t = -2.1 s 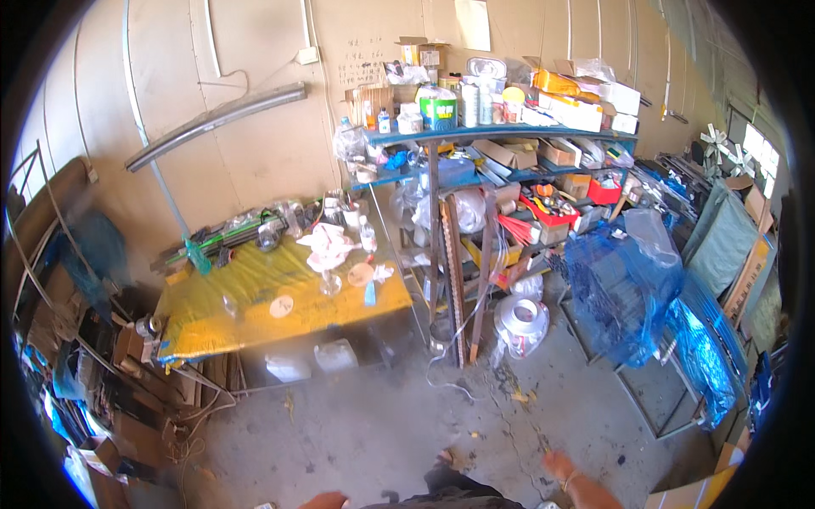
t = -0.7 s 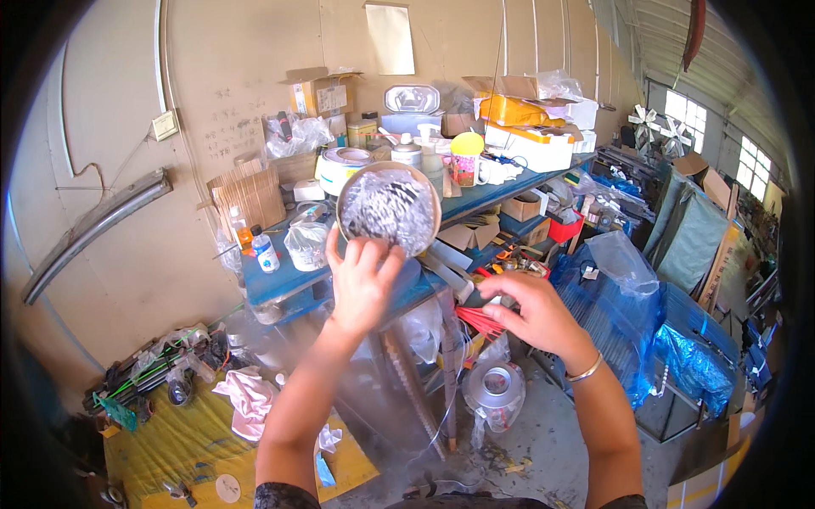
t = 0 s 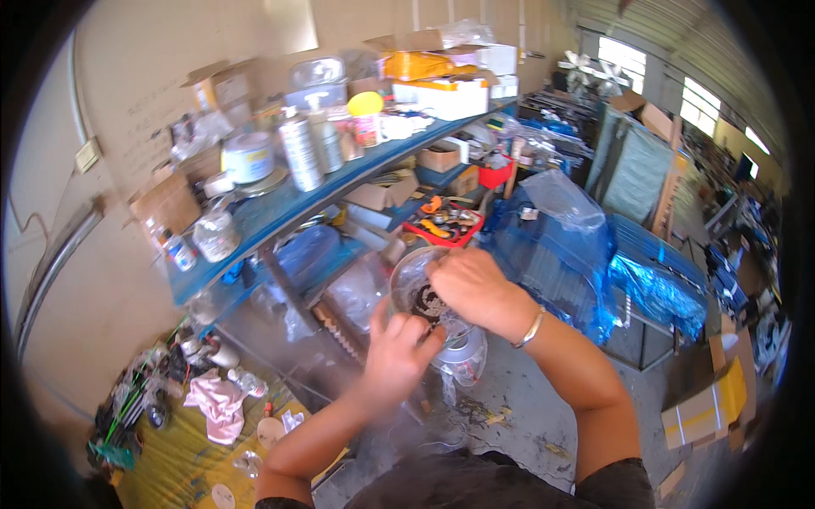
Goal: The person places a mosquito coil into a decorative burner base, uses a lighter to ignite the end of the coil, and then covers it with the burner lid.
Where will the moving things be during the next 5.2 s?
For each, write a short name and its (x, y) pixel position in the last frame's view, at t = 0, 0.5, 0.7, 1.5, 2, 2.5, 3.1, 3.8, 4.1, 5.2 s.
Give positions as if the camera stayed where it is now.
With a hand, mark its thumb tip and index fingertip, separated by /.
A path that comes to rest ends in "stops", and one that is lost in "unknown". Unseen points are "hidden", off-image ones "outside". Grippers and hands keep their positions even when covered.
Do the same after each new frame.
green mosquito coil tub: (427, 289) (491, 310) (492, 311) (456, 305) (443, 311) (444, 318) (419, 326) (408, 325) (417, 331) (437, 338)
left hand: (433, 352)/(439, 335) (475, 363)/(487, 345) (476, 366)/(488, 348) (457, 367)/(464, 350) (448, 368)/(455, 356) (443, 370)/(451, 355) (438, 368)/(437, 358) (426, 375)/(431, 367) (428, 380)/(434, 371) (438, 387)/(444, 378)
right hand: (446, 278)/(447, 276) (483, 306)/(487, 297) (500, 318)/(501, 311) (463, 306)/(453, 301) (449, 324)/(448, 320) (456, 312)/(457, 307) (451, 315)/(450, 312) (427, 319)/(419, 310) (425, 313)/(426, 309) (443, 340)/(442, 334)

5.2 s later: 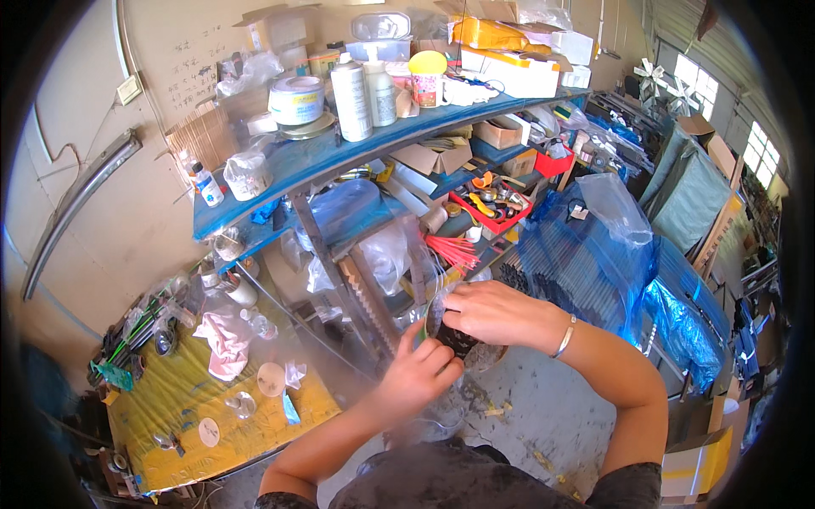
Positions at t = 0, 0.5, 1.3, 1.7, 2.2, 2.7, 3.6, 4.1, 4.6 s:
green mosquito coil tub: (456, 327) (467, 324) (450, 314) (442, 314) (434, 314) (399, 310) (375, 311) (364, 303) (359, 305)
black spiral mosquito coil: hidden hidden (450, 315) (449, 311) (435, 299) (419, 294) (375, 306) (380, 283) (387, 289)
left hand: (445, 374)/(454, 367) (457, 373)/(464, 367) (447, 363)/(451, 356) (440, 366)/(446, 355) (428, 369)/(431, 355) (414, 371)/(417, 356) (392, 373)/(393, 360) (384, 368)/(383, 352) (381, 370)/(378, 353)
right hand: (463, 327)/(464, 321) (474, 316)/(470, 310) (480, 294)/(478, 288) (456, 293)/(444, 290) (437, 287)/(418, 277) (416, 278)/(390, 270) (397, 307)/(372, 258) (396, 271)/(389, 245) (406, 281)/(392, 257)

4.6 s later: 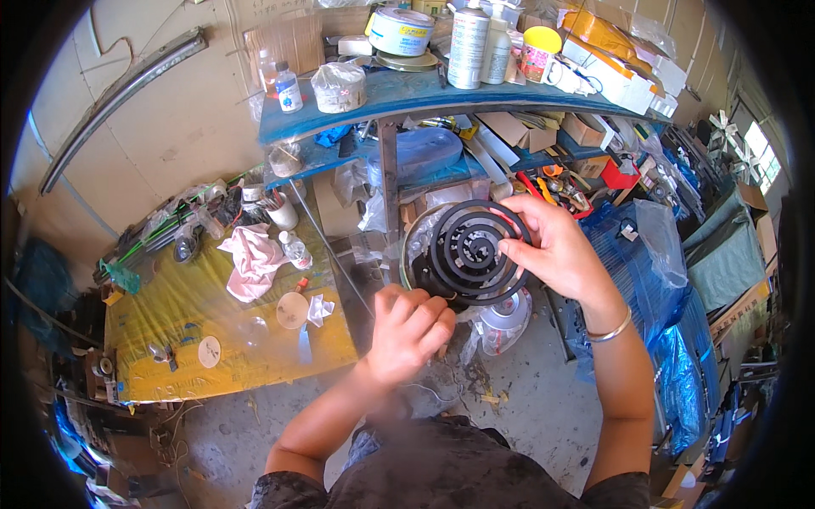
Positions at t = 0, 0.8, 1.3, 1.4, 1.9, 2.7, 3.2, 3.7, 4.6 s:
green mosquito coil tub: (439, 257) (448, 259) (434, 267) (407, 290) (327, 333) (326, 336) (332, 342) (343, 306) (409, 58)
black spiral mosquito coil: (480, 249) (465, 258) (459, 265) (423, 286) (336, 328) (328, 327) (378, 316) (474, 326) (524, 343)
left hand: (441, 333)/(448, 315) (437, 337)/(446, 320) (428, 341)/(434, 323) (405, 350)/(407, 338) (332, 369)/(329, 360) (317, 349)/(313, 343) (332, 378)/(325, 363) (317, 345)/(318, 334) (402, 62)/(409, 21)
right hand: (504, 247)/(495, 218) (473, 281)/(488, 209) (470, 290)/(478, 211) (435, 309)/(437, 242) (351, 340)/(347, 305) (344, 334)/(332, 305) (393, 320)/(385, 291) (484, 336)/(489, 305) (534, 358)/(545, 327)

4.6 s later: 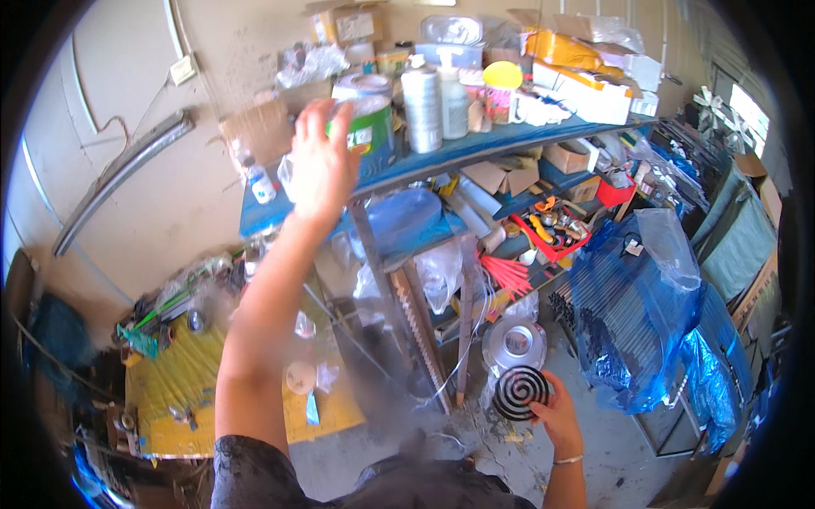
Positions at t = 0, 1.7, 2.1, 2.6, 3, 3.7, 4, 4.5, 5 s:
green mosquito coil tub: (364, 137) (358, 155) stops
black spiral mosquito coil: (522, 393) (233, 384) (282, 379) (299, 382) (298, 380) (294, 383) stops
red lighter: hidden (279, 366) (319, 396) (325, 401) (326, 401) (323, 405) stops
left hand: (355, 145)/(350, 105) (229, 395)/(227, 387) (274, 387)/(271, 377) (289, 392)/(286, 381) (289, 389)/(286, 378) (285, 392)/(282, 381) (283, 394)/(280, 384) (282, 397)/(278, 387) unknown
right hand: (532, 407)/(543, 375) (283, 362)/(288, 358) (331, 379)/(321, 394) (335, 382)/(328, 398) (335, 383)/(333, 395) (330, 386)/(326, 395) stops

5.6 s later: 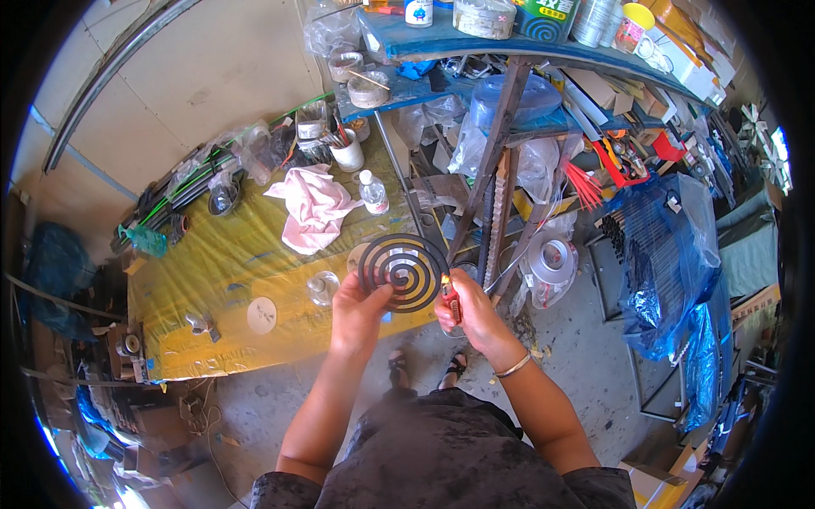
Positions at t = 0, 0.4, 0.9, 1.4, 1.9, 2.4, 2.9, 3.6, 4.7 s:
red lighter: (452, 302) (453, 300) (463, 309) (461, 321) (464, 334) (466, 336) (470, 339) (462, 337) (455, 317)

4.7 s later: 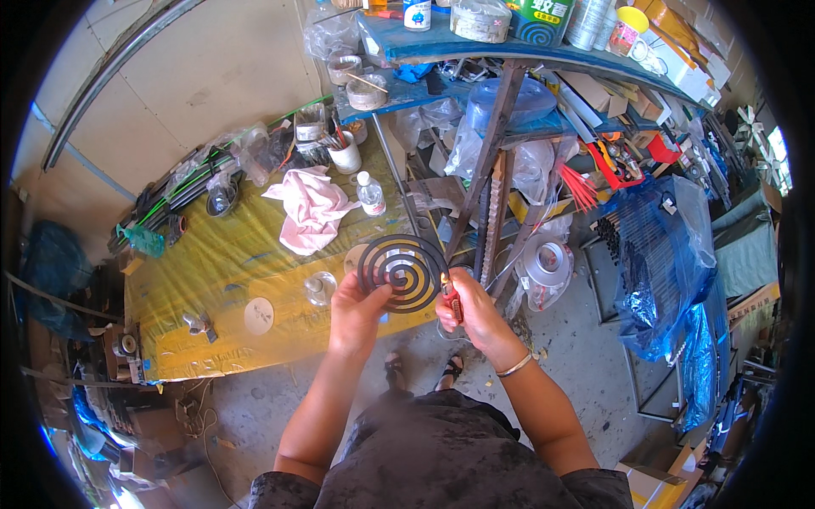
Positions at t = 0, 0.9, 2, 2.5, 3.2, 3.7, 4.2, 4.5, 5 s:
black spiral mosquito coil: hidden (399, 273) (333, 279) (276, 305) (362, 317) (493, 479) outside outside outside
red lighter: (453, 300) (452, 297) (408, 291) (351, 252) (351, 261) hidden hidden hidden hidden
right hand: (452, 273)/(442, 286) (453, 273)/(440, 285) (430, 306)/(428, 297) (385, 263)/(389, 258) (493, 380)/(498, 376) outside (282, 494)/(282, 493) outside outside

